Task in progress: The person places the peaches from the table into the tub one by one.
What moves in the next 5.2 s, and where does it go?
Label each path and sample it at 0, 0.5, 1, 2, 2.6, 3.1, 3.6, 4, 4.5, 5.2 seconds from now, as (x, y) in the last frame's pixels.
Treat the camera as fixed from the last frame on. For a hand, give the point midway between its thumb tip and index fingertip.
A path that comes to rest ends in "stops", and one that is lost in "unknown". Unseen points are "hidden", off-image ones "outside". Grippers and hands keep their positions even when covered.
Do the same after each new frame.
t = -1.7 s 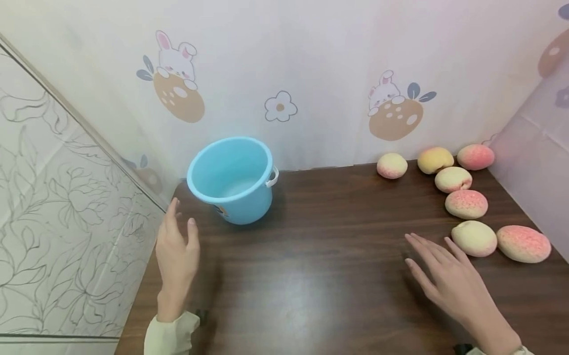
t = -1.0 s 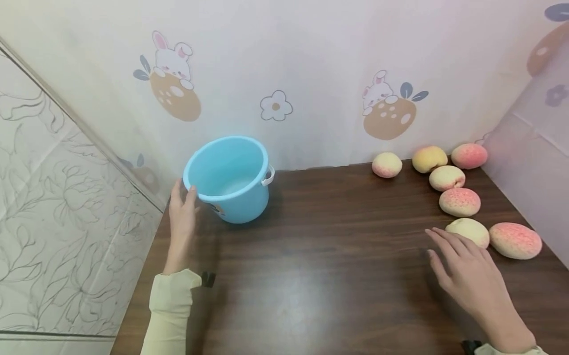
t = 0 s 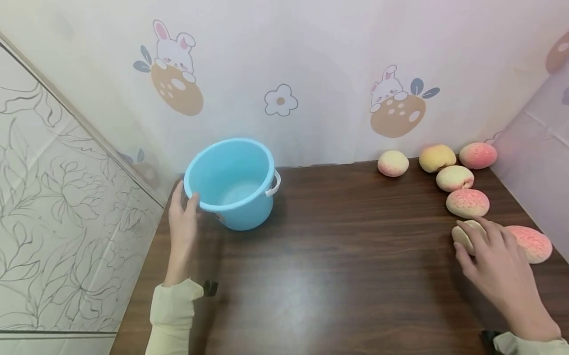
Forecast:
light blue plastic bucket: (231, 183) (232, 192) (235, 203) (241, 215) stops
pale yellow peach: (473, 238) (472, 237) (472, 238) (469, 236) (443, 219) (400, 200) (351, 194) (325, 186) (289, 181) (251, 199)
left hand: (194, 186) (192, 194) (194, 205) (197, 216) (197, 215) (197, 214) (197, 214) (197, 214) (198, 214) (203, 217)
right hand: (472, 235) (473, 236) (471, 235) (469, 232) (443, 215) (402, 200) (353, 195) (324, 188) (288, 185) (250, 204)

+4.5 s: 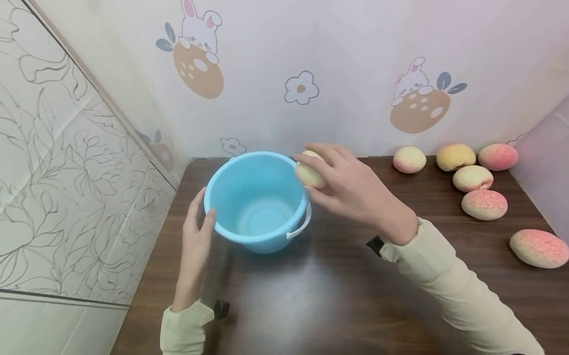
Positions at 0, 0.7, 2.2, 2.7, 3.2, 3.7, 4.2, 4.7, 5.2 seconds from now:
pale yellow peach: (313, 170) (270, 186) hidden hidden (279, 218) (284, 220) stops
right hand: (310, 174) (268, 192) unknown

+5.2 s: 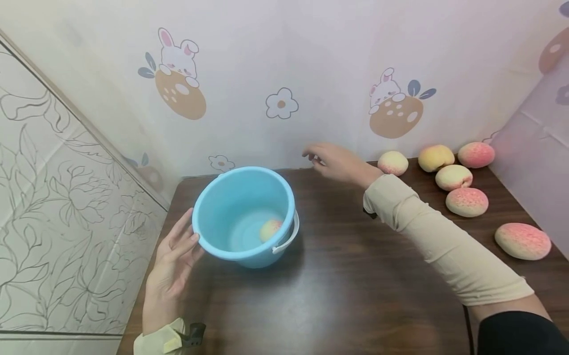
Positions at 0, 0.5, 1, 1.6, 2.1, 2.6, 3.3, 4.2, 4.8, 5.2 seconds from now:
cream and pink peach: (393, 164) (393, 164) (393, 164) (395, 160) (394, 160) (393, 161) (390, 165) (346, 159) (321, 158) (302, 152)
right hand: (316, 159) (344, 158) (368, 153) (390, 155) (390, 155) (388, 161) (385, 166) (341, 161) (316, 160) (297, 157)

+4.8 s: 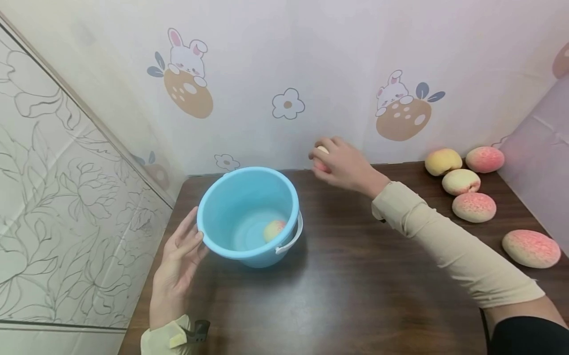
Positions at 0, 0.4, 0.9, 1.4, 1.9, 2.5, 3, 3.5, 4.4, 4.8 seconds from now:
cream and pink peach: (326, 160) (308, 154) (282, 158) (263, 175) (258, 201) (263, 203) (264, 205) (245, 241) stops
right hand: (321, 161) (302, 159) (274, 165) (256, 184) (256, 210) (266, 215) (266, 211) (268, 207) (263, 187) (273, 168)

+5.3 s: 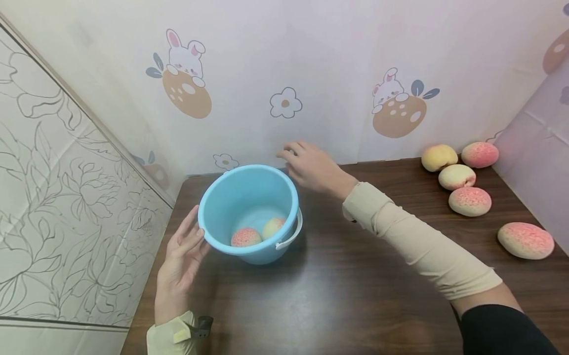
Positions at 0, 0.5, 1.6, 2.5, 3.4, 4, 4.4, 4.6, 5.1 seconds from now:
golden yellow peach: (439, 158) (439, 158) (439, 158) (439, 158) (436, 157) (435, 155) (432, 156) (429, 157) (425, 159)
right hand: (290, 160) (313, 159) (372, 154) (421, 151) (440, 156) (438, 152) (431, 156) (427, 157) (421, 160)

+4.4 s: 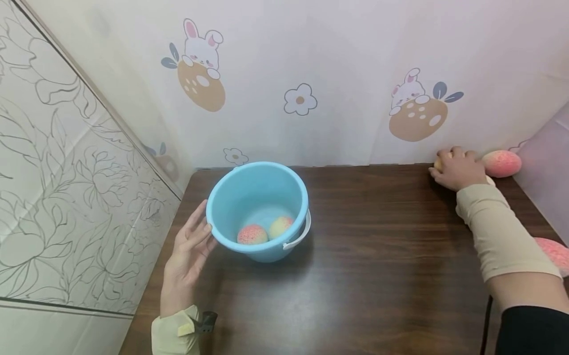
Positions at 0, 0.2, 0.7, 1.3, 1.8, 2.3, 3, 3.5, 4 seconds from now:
golden yellow peach: (452, 163) (448, 164) (444, 166) (435, 164) (410, 158) (390, 152) (369, 150) (350, 149) (328, 150)
right hand: (448, 161) (444, 162) (438, 165) (430, 164) (404, 157) (385, 153) (362, 150) (343, 149) (319, 154)

